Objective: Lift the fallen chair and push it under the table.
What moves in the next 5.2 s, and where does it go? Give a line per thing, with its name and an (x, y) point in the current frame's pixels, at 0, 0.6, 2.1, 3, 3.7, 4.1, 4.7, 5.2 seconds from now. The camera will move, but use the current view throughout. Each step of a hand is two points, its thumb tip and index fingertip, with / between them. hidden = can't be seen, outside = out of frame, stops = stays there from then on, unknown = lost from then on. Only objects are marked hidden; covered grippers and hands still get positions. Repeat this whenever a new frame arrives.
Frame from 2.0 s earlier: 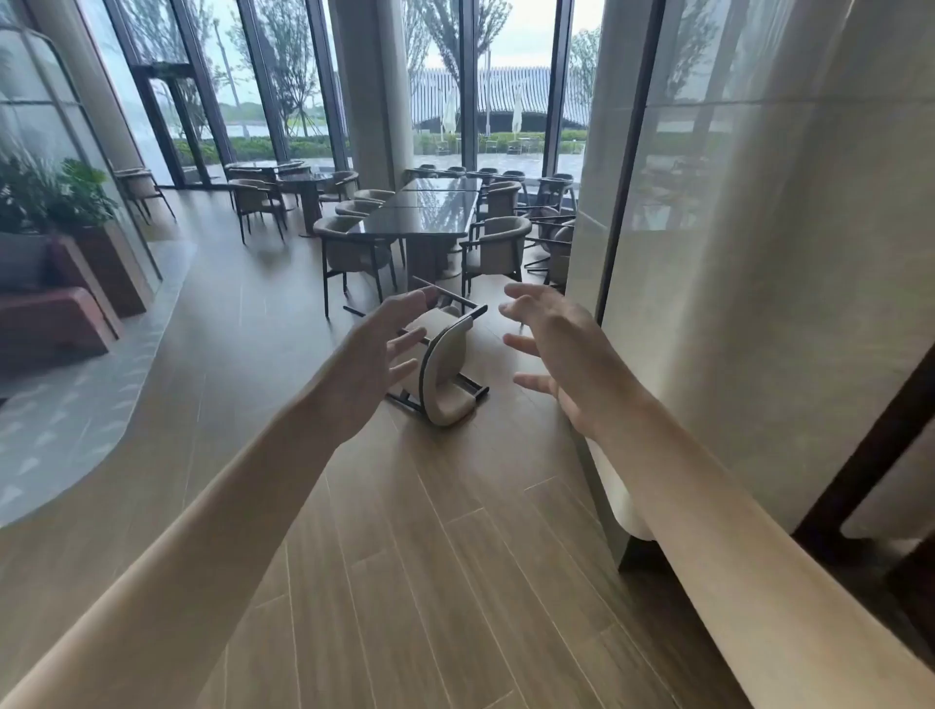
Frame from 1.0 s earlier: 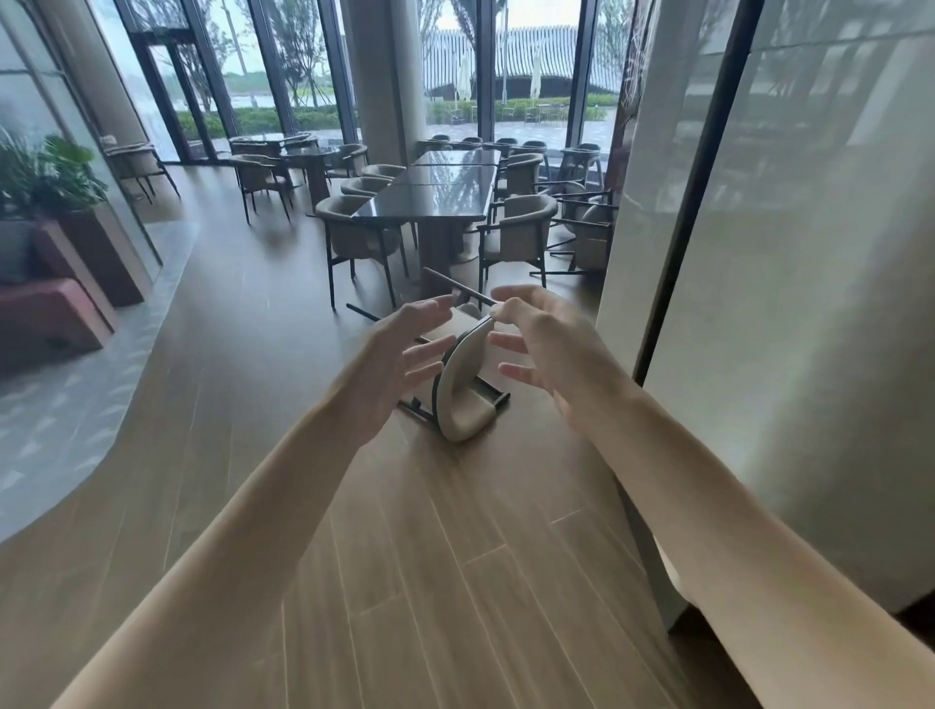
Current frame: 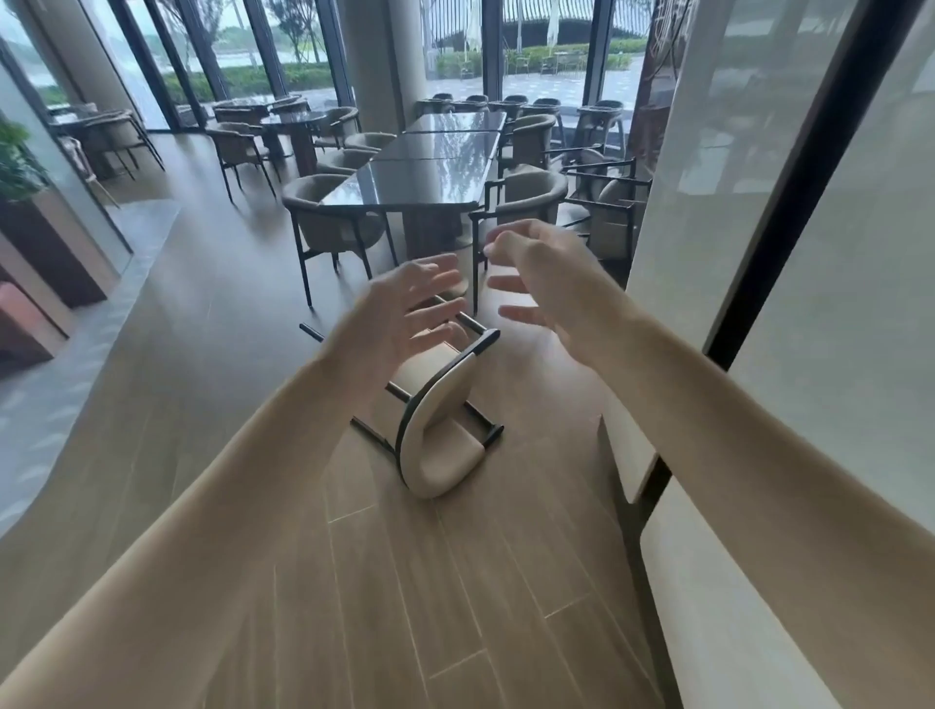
beige armchair with black legs: (435, 412) (435, 412) (435, 412) (420, 396) (420, 399) (421, 401) (420, 400) (412, 388)
left hand: (434, 272)/(460, 262) (434, 221)/(447, 218) (450, 257)/(439, 250) (455, 362)/(446, 353) (454, 382)/(443, 370) (454, 389)/(441, 370) (452, 386)/(440, 373) (435, 353)/(419, 341)
right hand: (489, 247)/(479, 240) (446, 211)/(439, 210) (454, 276)/(452, 271) (461, 361)/(455, 351) (466, 372)/(454, 363) (462, 364)/(455, 364) (462, 361)/(456, 363) (444, 339)/(433, 332)

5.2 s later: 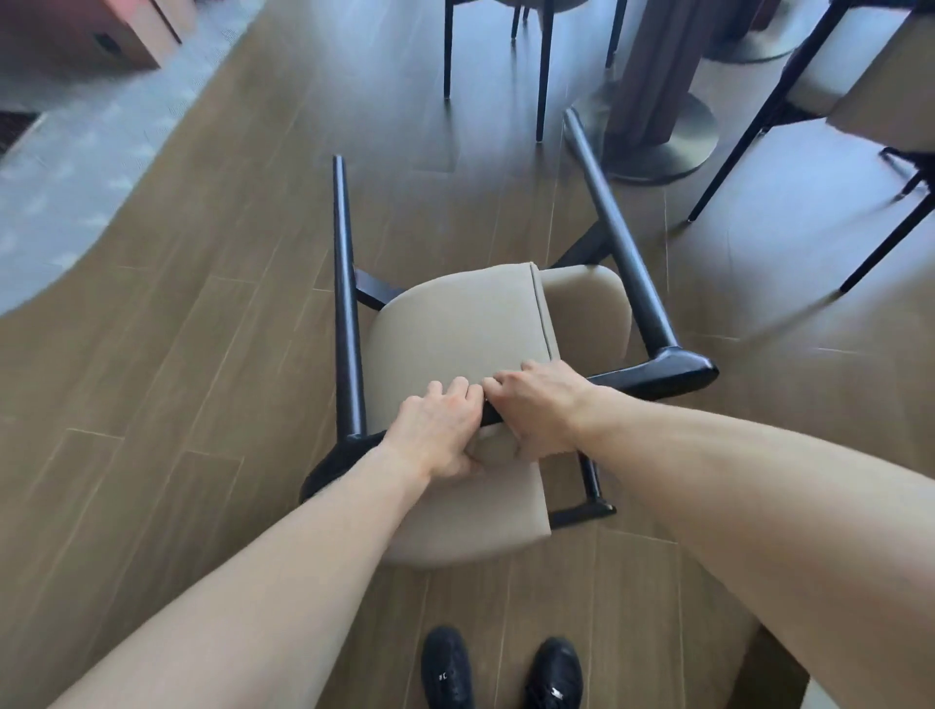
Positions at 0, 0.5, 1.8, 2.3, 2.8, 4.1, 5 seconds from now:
beige armchair with black legs: (479, 380) (450, 294) (456, 81) (444, 71) (427, 66) (448, 122) (442, 115)
left hand: (482, 468)/(465, 407) (449, 254)/(468, 204) (442, 3)/outside outside outside (452, 3)/outside (428, 50)/(458, 21)
right hand: (521, 452)/(507, 407) (488, 250)/(471, 217) outside outside outside (471, 88)/(505, 52) (447, 110)/(471, 103)

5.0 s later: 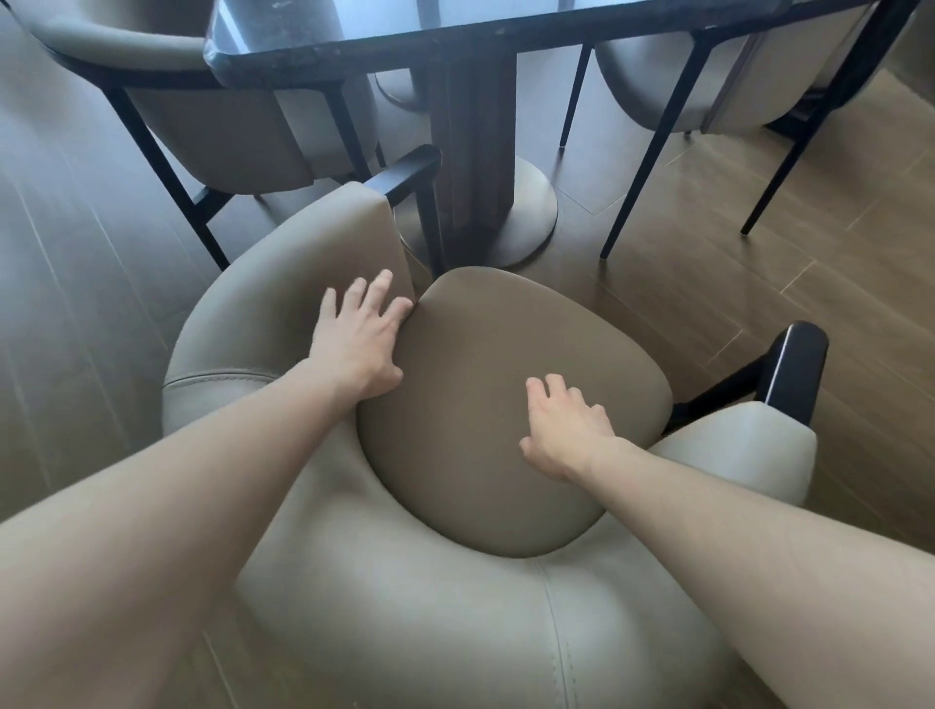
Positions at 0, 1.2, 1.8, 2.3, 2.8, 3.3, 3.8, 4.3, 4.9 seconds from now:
beige armchair with black legs: (489, 446) (489, 446) (489, 446) (489, 446) (489, 446) (489, 446) (456, 410) (460, 417) (509, 353)
left hand: (392, 363)/(401, 293) (470, 462)/(474, 432) (532, 291)/(539, 270) (454, 274)/(460, 253) (391, 278)/(397, 268) (358, 286)/(373, 265) (348, 274)/(365, 220) (350, 267)/(325, 206) (350, 243)/(301, 204)
right hand: (528, 434)/(536, 390) (673, 677)/(799, 675) (658, 489)/(757, 471) (669, 471)/(808, 444) (682, 452)/(826, 426) (675, 459)/(827, 442) (679, 451)/(819, 432) (680, 467)/(797, 465) (735, 297)/(820, 249)

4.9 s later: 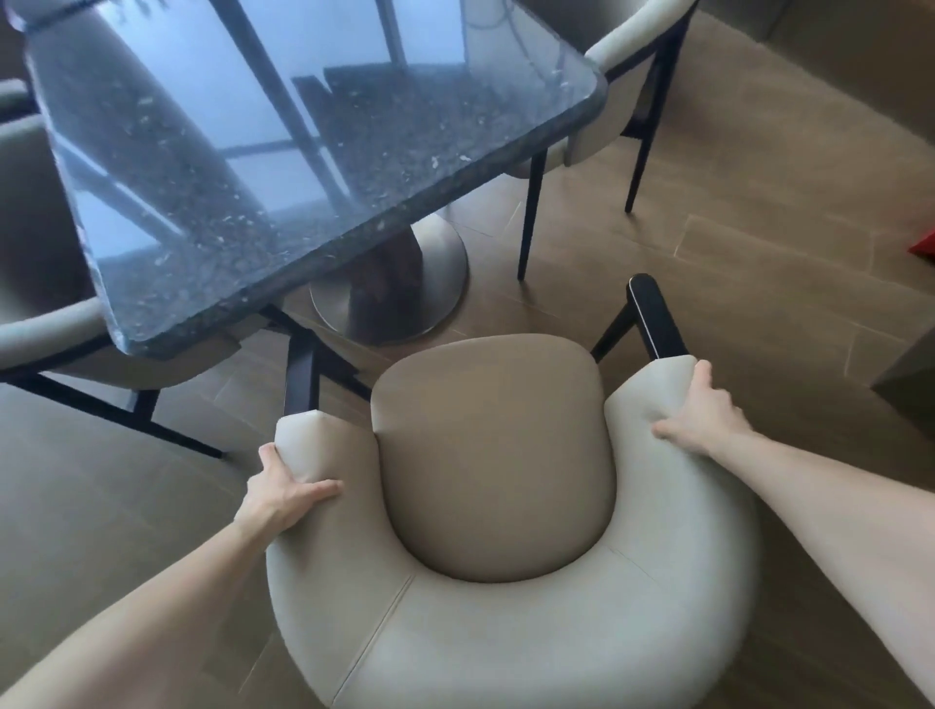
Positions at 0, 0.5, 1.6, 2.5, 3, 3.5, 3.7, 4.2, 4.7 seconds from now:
beige armchair with black legs: (500, 497) (482, 395) (475, 339) (476, 348) (476, 348) (484, 344) (482, 338) (479, 335) (476, 321)
left hand: (341, 485)/(279, 457) (337, 426)/(274, 428) (331, 349)/(266, 353) (488, 392)/(457, 352) (547, 466)/(523, 400) (552, 434)/(512, 373) (542, 430)/(510, 370) (538, 428)/(507, 369) (541, 444)/(518, 387)
right hand: (656, 422)/(702, 359) (574, 279)/(595, 220) (547, 217)/(574, 169) (522, 336)/(523, 289) (574, 456)/(548, 379) (571, 418)/(548, 355) (568, 413)/(548, 352) (566, 415)/(547, 352) (582, 408)/(560, 348)

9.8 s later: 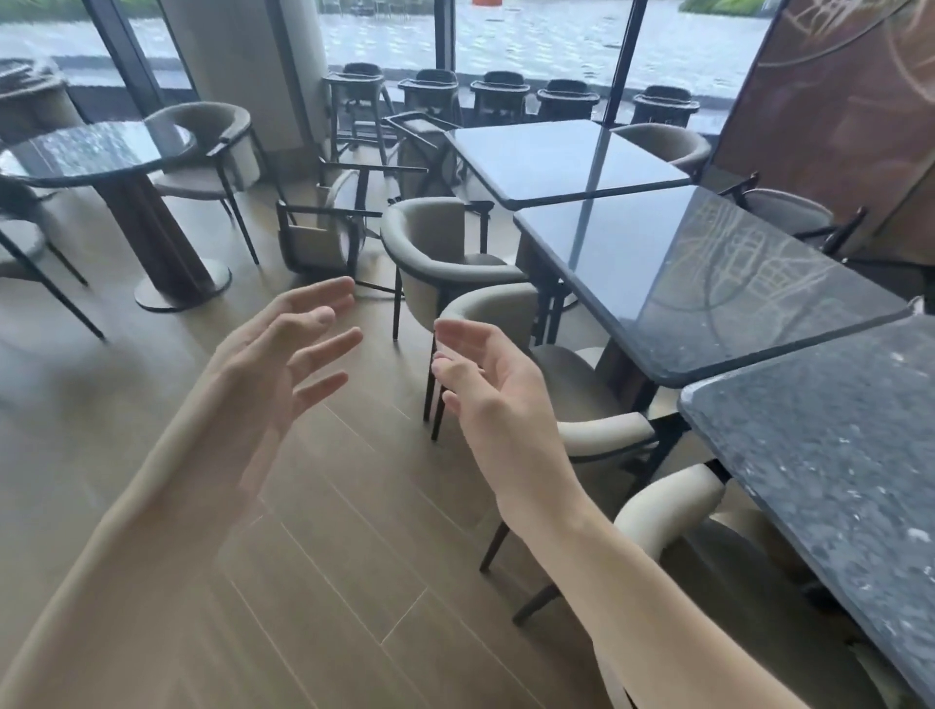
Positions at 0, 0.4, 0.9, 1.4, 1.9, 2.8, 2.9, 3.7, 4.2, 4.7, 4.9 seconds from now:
left hand: (329, 322)/(361, 283) (237, 232)/(264, 209) (84, 115)/(119, 109) (123, 89)/(145, 84) (140, 43)/(153, 35) (107, 38)/(121, 38) (116, 38)/(129, 38) (171, 29)/(179, 29) (186, 21)/(197, 22) (225, 34)/(235, 36) (249, 42)/(254, 41)
right hand: (438, 357)/(428, 318) (329, 276)/(315, 261) (175, 160)/(166, 150) (194, 115)/(183, 106) (207, 71)/(196, 62) (158, 59)/(157, 49) (165, 57)/(164, 48) (192, 44)/(191, 39) (197, 31)/(197, 27) (230, 38)/(233, 37) (249, 39)/(254, 40)

